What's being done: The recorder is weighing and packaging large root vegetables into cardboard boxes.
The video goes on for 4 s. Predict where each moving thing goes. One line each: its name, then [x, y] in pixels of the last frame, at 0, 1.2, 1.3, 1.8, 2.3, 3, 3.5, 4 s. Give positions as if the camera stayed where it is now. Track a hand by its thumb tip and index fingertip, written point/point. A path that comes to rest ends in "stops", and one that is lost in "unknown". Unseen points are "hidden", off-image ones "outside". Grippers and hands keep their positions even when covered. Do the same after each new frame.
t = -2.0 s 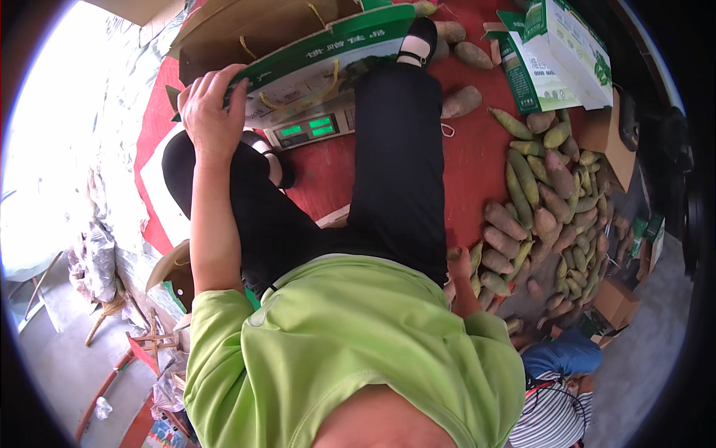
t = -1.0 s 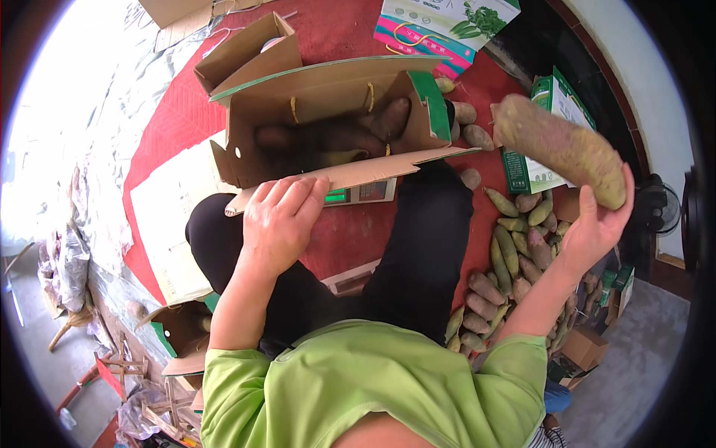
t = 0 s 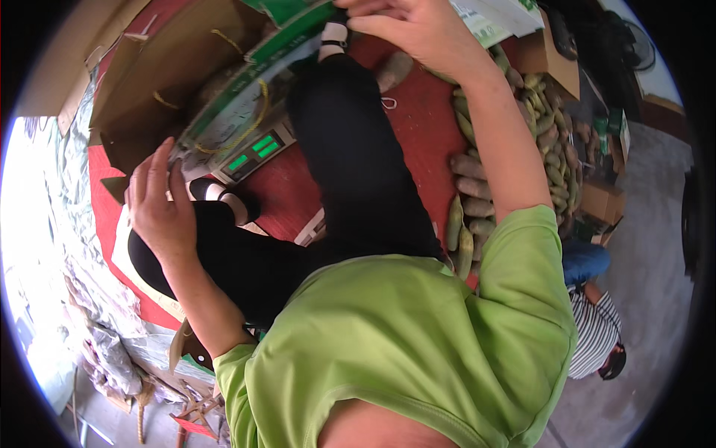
green cardboard gift box: [213, 90] [224, 105] [221, 112] [206, 99] [176, 105] [163, 120] [182, 119] [193, 118]
brown radish: hidden hidden hidden hidden [458, 98] [168, 72] hidden hidden
left hand: [172, 163]/[170, 139] [162, 151]/[154, 130] [160, 154]/[151, 134] [169, 153]/[161, 140] [196, 168]/[185, 155] [183, 152]/[176, 144] [165, 152]/[149, 138] [161, 156]/[147, 140]
right hand: [364, 28]/outside [407, 234]/[417, 227] [410, 240]/[420, 232] [424, 213]/[436, 200] [470, 111]/[492, 86] [172, 52]/outside outside outside

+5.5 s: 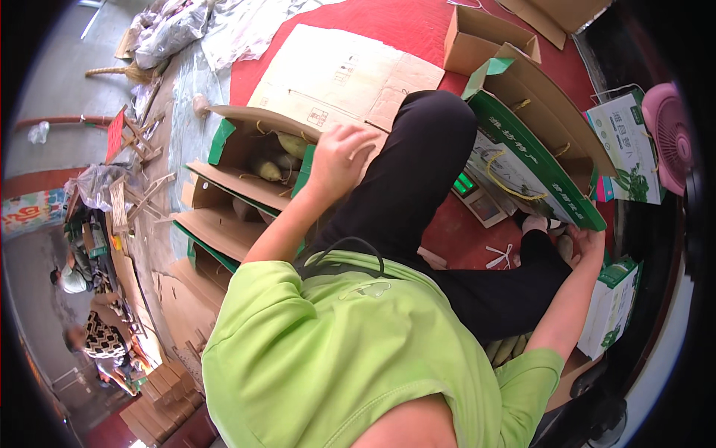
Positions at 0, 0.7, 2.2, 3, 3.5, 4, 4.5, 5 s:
green cardboard gift box: [535, 146] [535, 142] [536, 148] [547, 142] [542, 137] [526, 116] [367, 27] [290, 109]
left hand: [370, 147]/[379, 134] [366, 195]/[363, 191] [348, 193]/[335, 179] [464, 69]/[467, 79] [464, 74]/[467, 88] [448, 66]/[453, 78] [292, 28]/[312, 39] [225, 82]/[240, 89]
right hand: [594, 204]/[585, 199] [596, 204]/[585, 201] [595, 206]/[584, 201] [591, 202]/[584, 199] [593, 203]/[585, 199] [605, 188]/[597, 183] [507, 56]/[494, 57] [344, 105]/[362, 105]

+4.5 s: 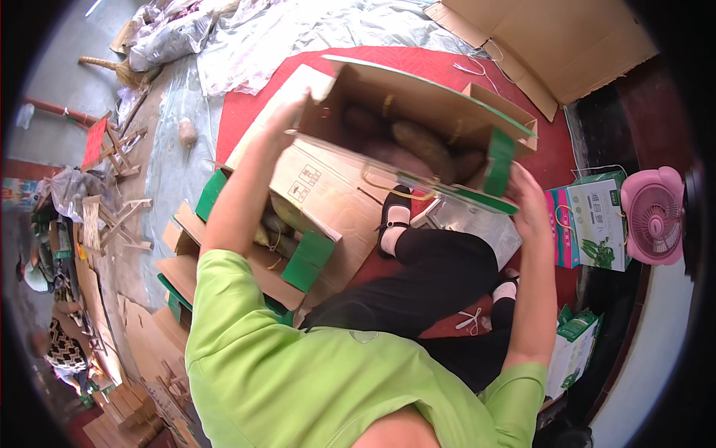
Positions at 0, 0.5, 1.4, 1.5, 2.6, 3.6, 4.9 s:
green cardboard gift box: [408, 137] [285, 176] [342, 195] stops
green cardboard gift box: [573, 353] [573, 353] [573, 353] [573, 353] [574, 352] [558, 361] [568, 353]
left hand: [306, 88]/[323, 101] [217, 123]/[232, 132] [498, 202]/[505, 204] [514, 228]/[521, 231] [486, 280]/[492, 270] [484, 281]/[491, 271] [477, 275]/[482, 263]
right hand: [516, 167]/[502, 161] [350, 189]/[362, 182] [563, 283]/[561, 277] [560, 293]/[557, 288] [557, 337]/[567, 337] [553, 327]/[556, 336] [585, 382]/[580, 383]

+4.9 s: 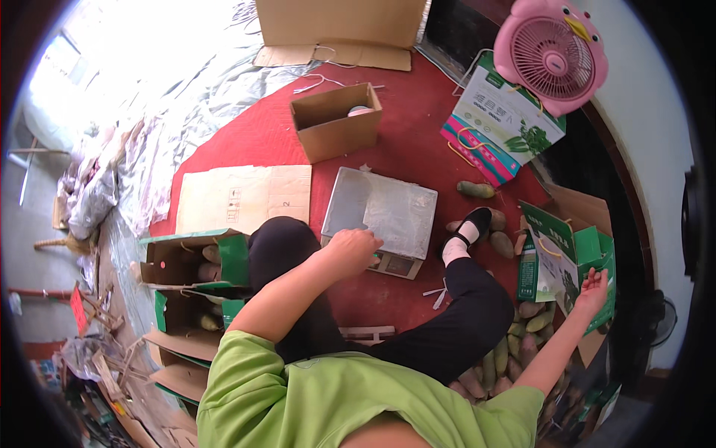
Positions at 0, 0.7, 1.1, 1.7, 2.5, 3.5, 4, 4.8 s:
green cardboard gift box: [568, 258] [385, 166] [392, 193] [396, 194] [392, 205] [396, 208] [397, 204] [399, 198]
left hand: [375, 260]/[377, 246] [263, 165]/[267, 154] [295, 176]/[306, 174] [298, 179]/[306, 184] [297, 176]/[299, 169] [300, 181]/[298, 165] [299, 193]/[295, 170] [336, 199]/[336, 188]
right hand: [606, 271]/[601, 276] [506, 191]/[503, 196] [471, 212]/[465, 216] [474, 208]/[471, 205] [533, 214]/[528, 208] [394, 408]/[396, 407] [383, 385]/[382, 388] [405, 382]/[416, 383]

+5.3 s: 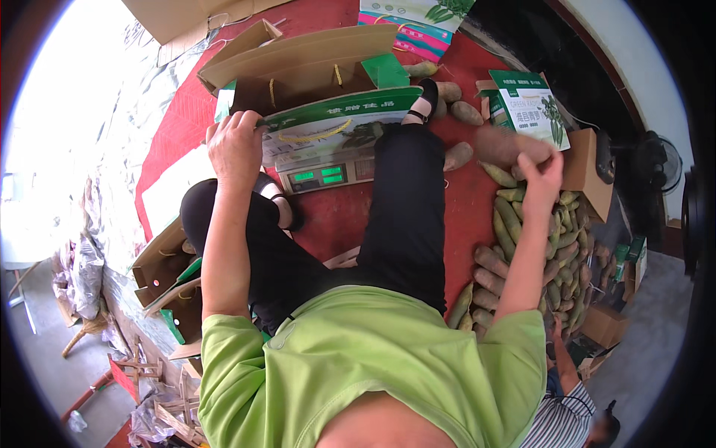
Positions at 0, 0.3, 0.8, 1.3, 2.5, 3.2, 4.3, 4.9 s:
green cardboard gift box: [319, 95] [317, 95] [302, 100] [314, 101] [317, 96] [307, 87] [308, 79] [302, 76]
brown radish: [512, 148] [405, 33] [322, 106] hidden hidden hidden hidden hidden
green radish: [489, 322] [489, 322] [489, 322] [489, 322] [489, 322] [493, 313] [516, 296] [516, 296]
left hand: [261, 126]/[256, 121] [262, 126]/[258, 120] [263, 132]/[260, 128] [257, 128]/[252, 123] [242, 119]/[227, 114] [232, 114]/[215, 113] [231, 106]/[213, 100] [226, 110]/[209, 104]
right hand: [522, 157]/[542, 140] [428, 25]/outside [342, 118]/[320, 106] [364, 53]/[353, 34] [453, 320]/[455, 323] [473, 304]/[460, 313] [442, 329]/[447, 332] [430, 331]/[433, 341]

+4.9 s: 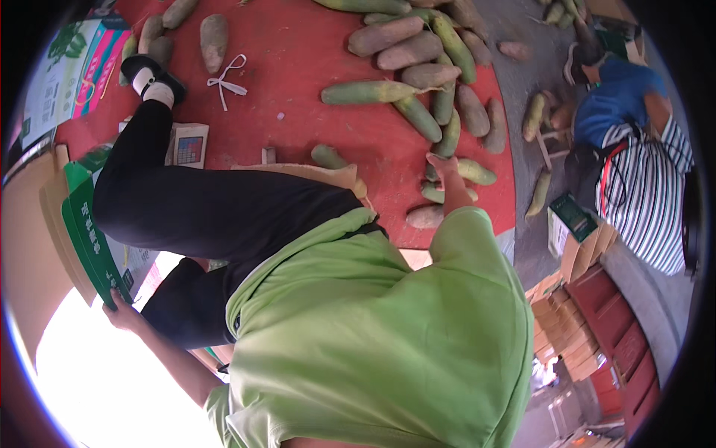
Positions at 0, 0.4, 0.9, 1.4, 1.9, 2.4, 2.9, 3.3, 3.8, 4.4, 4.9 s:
green radish: [468, 170] [465, 177] [333, 65] [269, 61] stops
green radish: [445, 193] [445, 193] [446, 193] [447, 194] [424, 175] [237, 22] stops
brown radish: [426, 217] [426, 217] [426, 217] [426, 217] [426, 217] [426, 217] [430, 212] [359, 87] [300, 24] stops
green radish: [447, 137] [447, 137] [447, 137] [447, 137] [447, 137] [447, 137] [447, 137] [447, 137] [371, 124] [345, 118] [200, 42]
green radish: [417, 116] [417, 116] [417, 116] [417, 116] [417, 116] [417, 116] [417, 116] [417, 116] [399, 108] [368, 99] [276, 46]
right hand: [429, 157]/[449, 158] [435, 154]/[442, 166] [340, 81]/[336, 74] [440, 193]/[444, 179] [417, 177]/[425, 157] [432, 192]/[438, 198] [428, 200]/[429, 208] [385, 122]/[393, 107] [386, 152]/[397, 124] [336, 138]/[349, 111] [446, 72]/[456, 80]

